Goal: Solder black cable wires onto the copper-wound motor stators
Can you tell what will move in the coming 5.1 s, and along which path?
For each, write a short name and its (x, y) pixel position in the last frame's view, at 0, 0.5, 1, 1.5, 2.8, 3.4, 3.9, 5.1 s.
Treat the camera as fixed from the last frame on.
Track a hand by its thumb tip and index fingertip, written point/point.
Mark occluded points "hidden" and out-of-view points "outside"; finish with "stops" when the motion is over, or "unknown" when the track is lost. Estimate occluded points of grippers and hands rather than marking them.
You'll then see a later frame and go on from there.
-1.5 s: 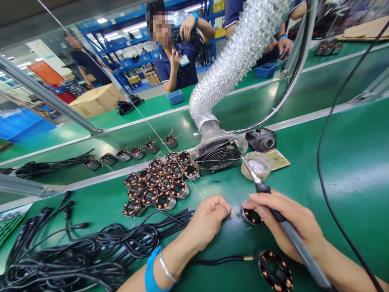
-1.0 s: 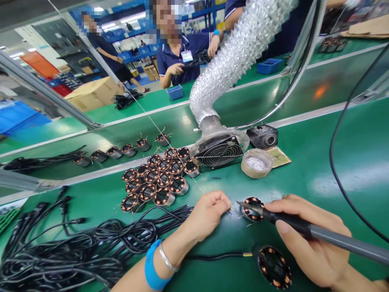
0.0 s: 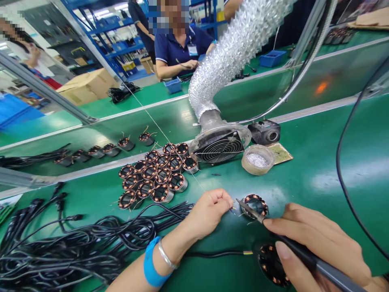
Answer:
soldering iron: (302, 252) (302, 250) (298, 252) (301, 250) (272, 229) (273, 234) (271, 228) (317, 260)
thin solder wire: (149, 115) (150, 118) (150, 120) (151, 121) (143, 124) (146, 117) (138, 121) (140, 125)
left hand: (237, 201)/(230, 207) (236, 202)/(230, 208) (235, 202)/(229, 208) (235, 201)/(229, 207) (244, 207)/(231, 218) (242, 208)/(233, 218) (237, 201)/(228, 211) (234, 207)/(231, 218)
right hand: (283, 240)/(268, 230) (281, 237)/(266, 225) (281, 240)/(268, 234) (286, 238)/(273, 230) (247, 210)/(235, 210) (250, 213)/(241, 212) (248, 206)/(241, 205) (292, 246)/(278, 234)

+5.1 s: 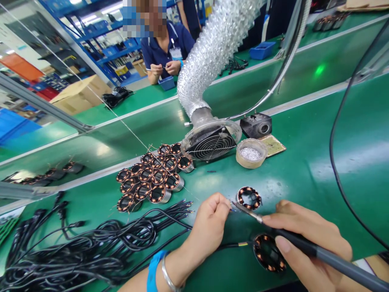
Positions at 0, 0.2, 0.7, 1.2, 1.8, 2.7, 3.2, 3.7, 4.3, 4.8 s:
soldering iron: (304, 246) (302, 249) (311, 249) (307, 235) (275, 228) (273, 219) (280, 224) (310, 238) (305, 255) (319, 250)
thin solder wire: (129, 129) (129, 129) (131, 129) (129, 128) (133, 123) (130, 121) (127, 121) (129, 123) stops
left hand: (228, 202)/(226, 213) (230, 202)/(227, 213) (229, 201)/(226, 212) (232, 200)/(226, 213) (234, 206)/(231, 223) (237, 199)/(225, 213) (236, 197)/(226, 214) (235, 198)/(225, 213) stops
right hand: (282, 235)/(267, 224) (281, 238)/(264, 229) (288, 238)/(272, 229) (285, 223)/(277, 205) (249, 210)/(239, 215) (248, 204)/(242, 203) (254, 206)/(245, 202) (282, 225)/(267, 218) (280, 238)/(263, 231) (291, 232)/(273, 223)

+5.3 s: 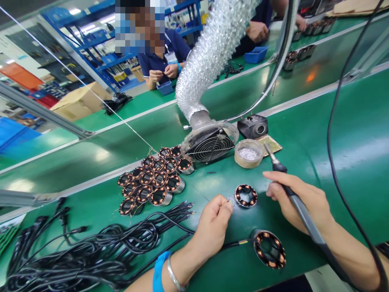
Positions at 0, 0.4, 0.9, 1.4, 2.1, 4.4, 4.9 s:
soldering iron: (295, 203) (260, 212) (264, 211) (263, 211) (259, 205) hidden hidden
black cable: (167, 247) (171, 244) (174, 237) (174, 236) (174, 237) outside outside
black cable: (228, 245) (228, 245) (228, 245) (228, 245) (228, 245) outside outside
thin solder wire: (131, 127) (133, 127) (138, 127) (130, 128) (126, 133) (29, 198) (43, 186)
left hand: (234, 200)/(226, 214) (233, 198)/(229, 211) (239, 202)/(235, 209) (239, 201)/(233, 209) (236, 200)/(237, 204) outside/(67, 276) outside/(67, 270)
right hand: (272, 184)/(264, 176) (247, 202)/(235, 203) (247, 201)/(239, 201) (246, 202)/(236, 200) (242, 200)/(232, 192) unknown

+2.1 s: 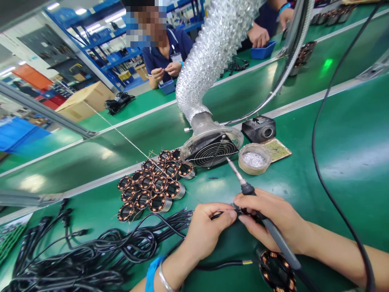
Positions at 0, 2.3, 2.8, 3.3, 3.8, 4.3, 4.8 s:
soldering iron: (266, 221) hidden hidden (155, 186) (152, 122) (150, 117) (184, 210)
copper-wound motor stator: (244, 208) hidden hidden (54, 253) (129, 131) (129, 144) (129, 144)
copper-wound motor stator: (277, 272) hidden hidden (153, 204) (144, 169) (136, 137) (136, 137)
black cable: (171, 251) outside outside outside (55, 139) (63, 165) (63, 165)
black cable: (219, 264) outside outside outside (61, 137) (66, 164) (66, 164)
thin solder wire: (125, 136) outside outside hidden hidden hidden (133, 134)
left hand: (239, 213)/(240, 216) outside/(65, 284) outside/(65, 277) outside (84, 147)/(76, 143) (111, 167)/(109, 163) (122, 219)/(129, 201)

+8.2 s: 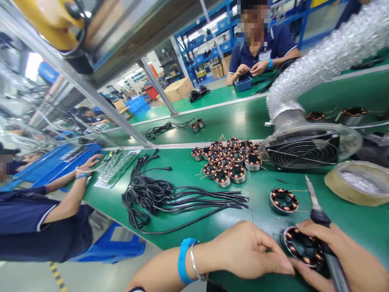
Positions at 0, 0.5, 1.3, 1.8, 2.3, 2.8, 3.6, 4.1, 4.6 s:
soldering iron: (328, 247) (354, 245) (340, 242) (310, 240) (344, 244) (330, 249) outside (374, 259) (345, 270)
copper-wound motor stator: (302, 247) (306, 240) (302, 235) stops
black cable: (167, 231) (174, 217) (180, 223) (176, 218) (171, 218) (174, 213) (178, 210) (179, 207) (178, 206)
thin solder wire: (234, 112) (232, 114) (225, 60) (236, 80) (219, 108) (224, 106) (229, 109) (231, 112) (233, 113)
left hand: (299, 272)/(290, 277) (237, 225)/(239, 229) (278, 210)/(273, 233) (270, 204)/(265, 220) (275, 220)/(271, 225) (285, 217)/(269, 221) (273, 210)/(267, 213) (276, 210)/(269, 214) (273, 211)/(269, 216)
right hand: (297, 252)/(295, 232) (309, 250)/(309, 222) (297, 222)/(297, 216) (287, 232)/(284, 225) (299, 219)/(291, 209) (296, 220)/(285, 214) (347, 238)/(333, 230) (335, 237)/(321, 228) (332, 257)/(313, 240)

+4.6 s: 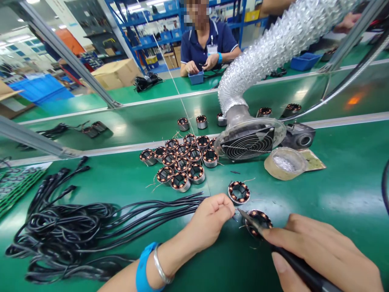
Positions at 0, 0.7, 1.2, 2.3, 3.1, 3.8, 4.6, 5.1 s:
soldering iron: (295, 261) (300, 257) (280, 233) (274, 239) (343, 273) (321, 284) (330, 286) (290, 255)
black cable: (100, 266) (100, 266) (91, 276) (86, 278) (83, 287) (83, 286) (83, 283) (79, 286)
thin solder wire: (184, 107) (183, 108) (183, 105) (169, 106) (167, 105) (170, 110) stops
left hand: (233, 210)/(230, 216) (234, 210)/(231, 215) (249, 216)/(233, 225) (240, 218)/(228, 227) (232, 218)/(229, 230) (231, 219)/(227, 233) (231, 221)/(229, 234) (233, 219)/(231, 241)
right hand: (283, 247)/(270, 240) (289, 248)/(275, 244) (255, 216)/(242, 211) (251, 228)/(243, 219) (312, 257)/(291, 241) (294, 265)/(280, 262) (306, 266)/(291, 260) (261, 229)/(255, 232)

